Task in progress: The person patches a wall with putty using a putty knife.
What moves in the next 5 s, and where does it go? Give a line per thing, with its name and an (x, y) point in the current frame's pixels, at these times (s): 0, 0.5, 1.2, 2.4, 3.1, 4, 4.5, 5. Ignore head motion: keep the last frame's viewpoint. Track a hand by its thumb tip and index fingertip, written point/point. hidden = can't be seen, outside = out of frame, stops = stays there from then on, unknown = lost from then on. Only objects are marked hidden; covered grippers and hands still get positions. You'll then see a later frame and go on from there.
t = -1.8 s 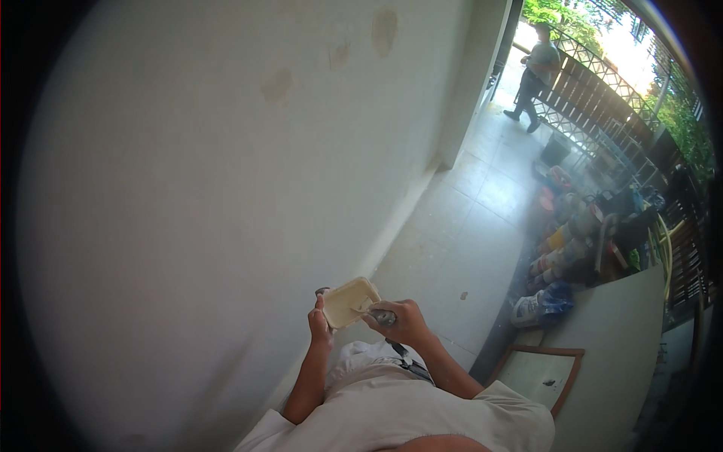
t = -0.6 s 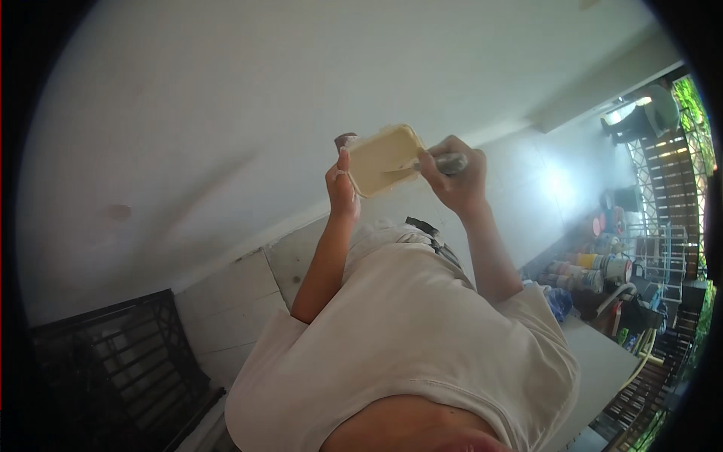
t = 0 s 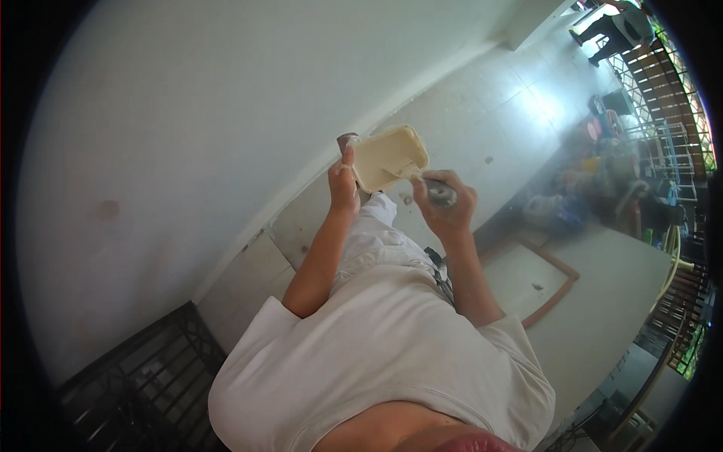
beige rectangular putty tub: (389, 158) (362, 273) (254, 324) (333, 305) (352, 301) (367, 305) (405, 307) (410, 294)
putty knife with dark gray handle: (423, 182) (388, 325) (275, 368) (372, 344) (366, 339) (375, 364) (426, 356) (434, 343)
scraper with brown handle: (347, 141) (319, 266) (221, 319) (308, 279) (324, 274) (327, 284) (364, 293) (371, 278)
left hand: (346, 146)/(360, 143) (318, 276)/(333, 261) (219, 327)/(236, 313) (291, 289)/(316, 283) (321, 289)/(336, 285) (323, 301)/(342, 290) (362, 313)/(379, 294) (364, 298)/(380, 282)
right hand: (416, 178)/(425, 175) (380, 329)/(391, 322) (274, 370)/(273, 365) (387, 349)/(373, 347) (383, 349)/(368, 342) (378, 374)/(369, 367) (414, 359)/(426, 355) (421, 344)/(436, 341)

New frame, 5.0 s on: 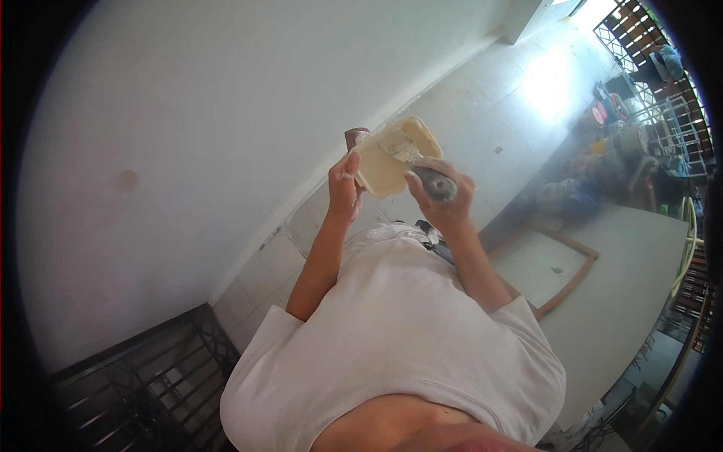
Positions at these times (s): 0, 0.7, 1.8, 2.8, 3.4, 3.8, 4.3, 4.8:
beige rectangular putty tub: (396, 156) (404, 147) (303, 154) (230, 195) (213, 184) (227, 175) (304, 115) (373, 94)
putty knife with dark gray handle: (420, 169) (442, 149) (279, 175) (189, 221) (188, 217) (202, 189) (314, 81) (411, 56)
scraper with brown handle: (356, 137) (368, 128) (271, 145) (210, 171) (194, 167) (210, 152) (275, 91) (337, 74)
left hand: (349, 152)/(367, 150) (362, 139)/(378, 138) (263, 151)/(286, 149) (198, 181)/(221, 178) (184, 174)/(207, 170) (199, 155)/(222, 159) (266, 98)/(289, 104) (332, 77)/(350, 84)
right hand: (408, 176)/(421, 163) (427, 153)/(438, 144) (270, 179)/(274, 169) (181, 222)/(186, 213) (185, 222)/(188, 209) (214, 200)/(197, 186) (318, 92)/(311, 84) (412, 64)/(408, 57)

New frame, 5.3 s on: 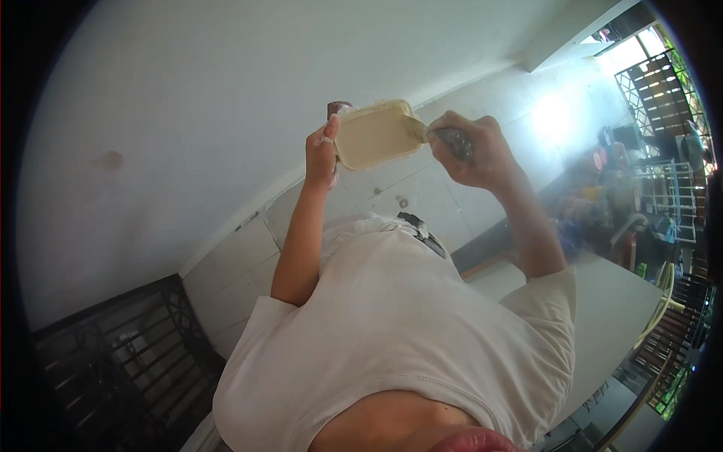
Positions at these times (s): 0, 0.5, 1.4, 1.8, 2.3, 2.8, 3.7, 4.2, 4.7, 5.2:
beige rectangular putty tub: (376, 134) (367, 109) (321, 87) (319, 82) (321, 79) (314, 77) (338, 82) (337, 84) (329, 84) (296, 91)
putty knife with dark gray handle: (436, 136) (408, 103) (315, 87) (294, 84) (291, 82) (305, 71) (331, 75) (326, 78) (323, 69) (316, 84)
scraper with brown handle: (339, 110) (335, 82) (297, 66) (299, 60) (300, 61) (294, 60) (315, 65) (318, 63) (316, 61) (306, 63)
left hand: (330, 115)/(348, 120) (330, 89)/(345, 102) (298, 73)/(302, 87) (299, 69)/(300, 84) (303, 68)/(301, 83) (294, 68)/(294, 81) (315, 73)/(319, 84) (312, 68)/(322, 80) (309, 65)/(316, 78) (294, 63)/(303, 78)
right hand: (432, 143)/(432, 136) (403, 111)/(409, 107) (313, 84)/(320, 89) (291, 84)/(296, 86) (289, 72)/(296, 85) (305, 58)/(312, 76) (341, 66)/(336, 80) (326, 75)/(329, 79) (319, 70)/(326, 68) (319, 83)/(324, 81)

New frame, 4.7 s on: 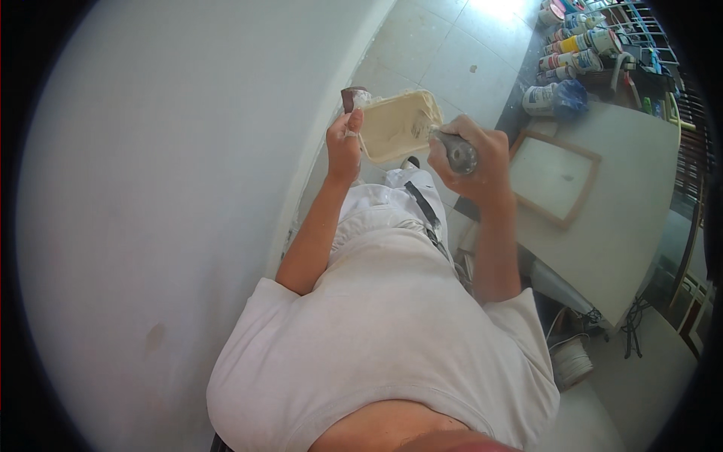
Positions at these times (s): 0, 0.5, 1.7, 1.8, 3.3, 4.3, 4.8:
beige rectangular putty tub: (399, 125) (364, 161) (387, 161) (389, 161) (575, 138) (547, 188) (488, 160)
putty knife with dark gray handle: (444, 141) (432, 161) (412, 190) (413, 190) (635, 178) (613, 178) (559, 152)
scraper with brown handle: (354, 98) (347, 111) (355, 122) (358, 120) (565, 109) (527, 177) (451, 146)
left hand: (350, 111)/(366, 121) (336, 123)/(352, 132) (353, 132)/(366, 141) (353, 132)/(367, 140) (560, 131)/(556, 125) (528, 199)/(527, 179) (446, 181)/(452, 153)
right hand: (437, 145)/(452, 141) (440, 162)/(439, 152) (408, 183)/(412, 184) (409, 185)/(412, 185) (630, 189)/(633, 178) (614, 186)/(606, 178) (568, 180)/(551, 131)

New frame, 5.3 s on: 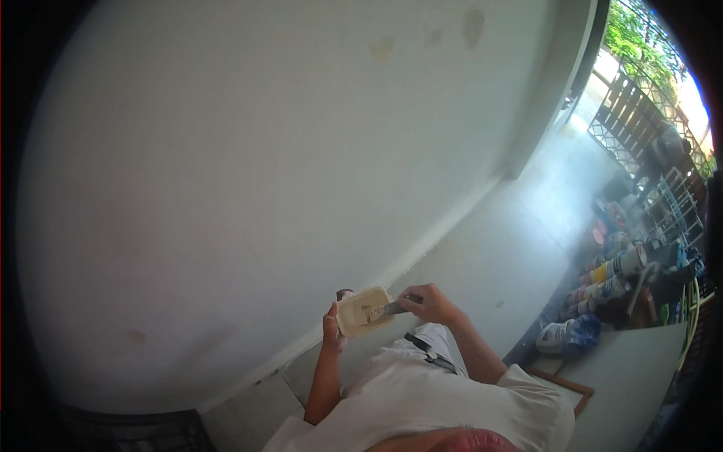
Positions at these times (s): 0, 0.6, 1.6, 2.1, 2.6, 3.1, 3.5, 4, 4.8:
beige rectangular putty tub: (365, 312) (486, 168) (528, 123) (565, 143) (592, 157) (586, 143) (584, 121) (591, 122) (599, 124)
putty knife with dark gray handle: (391, 308) (500, 165) (549, 115) (587, 132) (610, 150) (603, 137) (595, 119) (604, 119) (611, 126)
scraper with brown handle: (343, 294) (471, 158) (516, 111) (556, 134) (585, 148) (578, 134) (576, 112) (584, 114) (594, 119)
left hand: (331, 302)/(347, 298) (469, 166)/(472, 163) (516, 113)/(520, 119) (556, 133)/(556, 137) (585, 147)/(585, 151) (579, 133)/(580, 138) (576, 112)/(578, 117) (585, 113)/(586, 119) (596, 120)/(594, 122)
right hand: (401, 301)/(401, 301) (534, 145)/(525, 141) (550, 114)/(549, 116) (588, 135)/(587, 131) (614, 155)/(611, 149) (605, 140)/(603, 136) (596, 121)/(595, 118) (606, 121)/(605, 119) (613, 126)/(612, 127)

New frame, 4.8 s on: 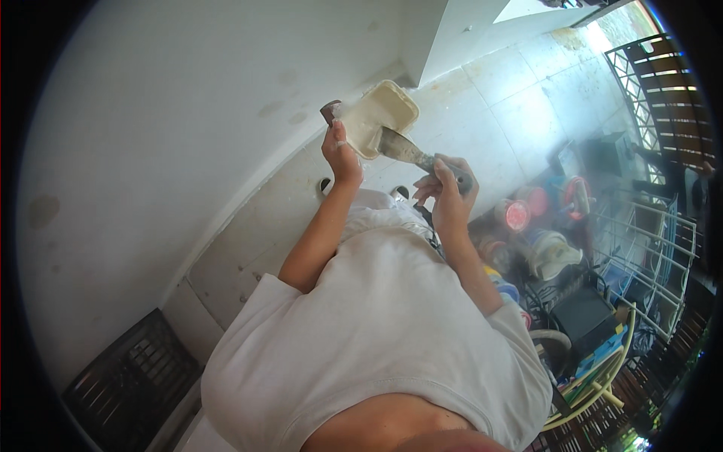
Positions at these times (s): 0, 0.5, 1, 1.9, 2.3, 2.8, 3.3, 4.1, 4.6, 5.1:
beige rectangular putty tub: (378, 118) (370, 116) (360, 140) (404, 164) (396, 176) (395, 176) (387, 176) (283, 139) (235, 91) (246, 86)
putty knife with dark gray handle: (424, 160) (423, 133) (400, 195) (425, 148) (405, 153) (394, 146) (381, 145) (314, 111) (214, 113) (272, 90)
scraper with brown handle: (331, 111) (327, 106) (320, 129) (385, 125) (376, 138) (376, 138) (368, 140) (276, 104) (219, 71) (229, 63)
left hand: (333, 120)/(349, 114) (326, 115)/(341, 113) (318, 130)/(338, 138) (380, 132)/(391, 141) (371, 141)/(384, 150) (372, 138)/(384, 153) (367, 141)/(375, 160) (267, 107)/(284, 119) (213, 79)/(229, 84) (223, 70)/(239, 75)
right hand: (442, 161)/(436, 159) (434, 151)/(433, 133) (426, 216)/(404, 193) (421, 123)/(433, 138) (395, 126)/(411, 141) (390, 118)/(398, 131) (382, 117)/(389, 126) (332, 87)/(326, 98) (216, 124)/(215, 107) (285, 94)/(287, 86)

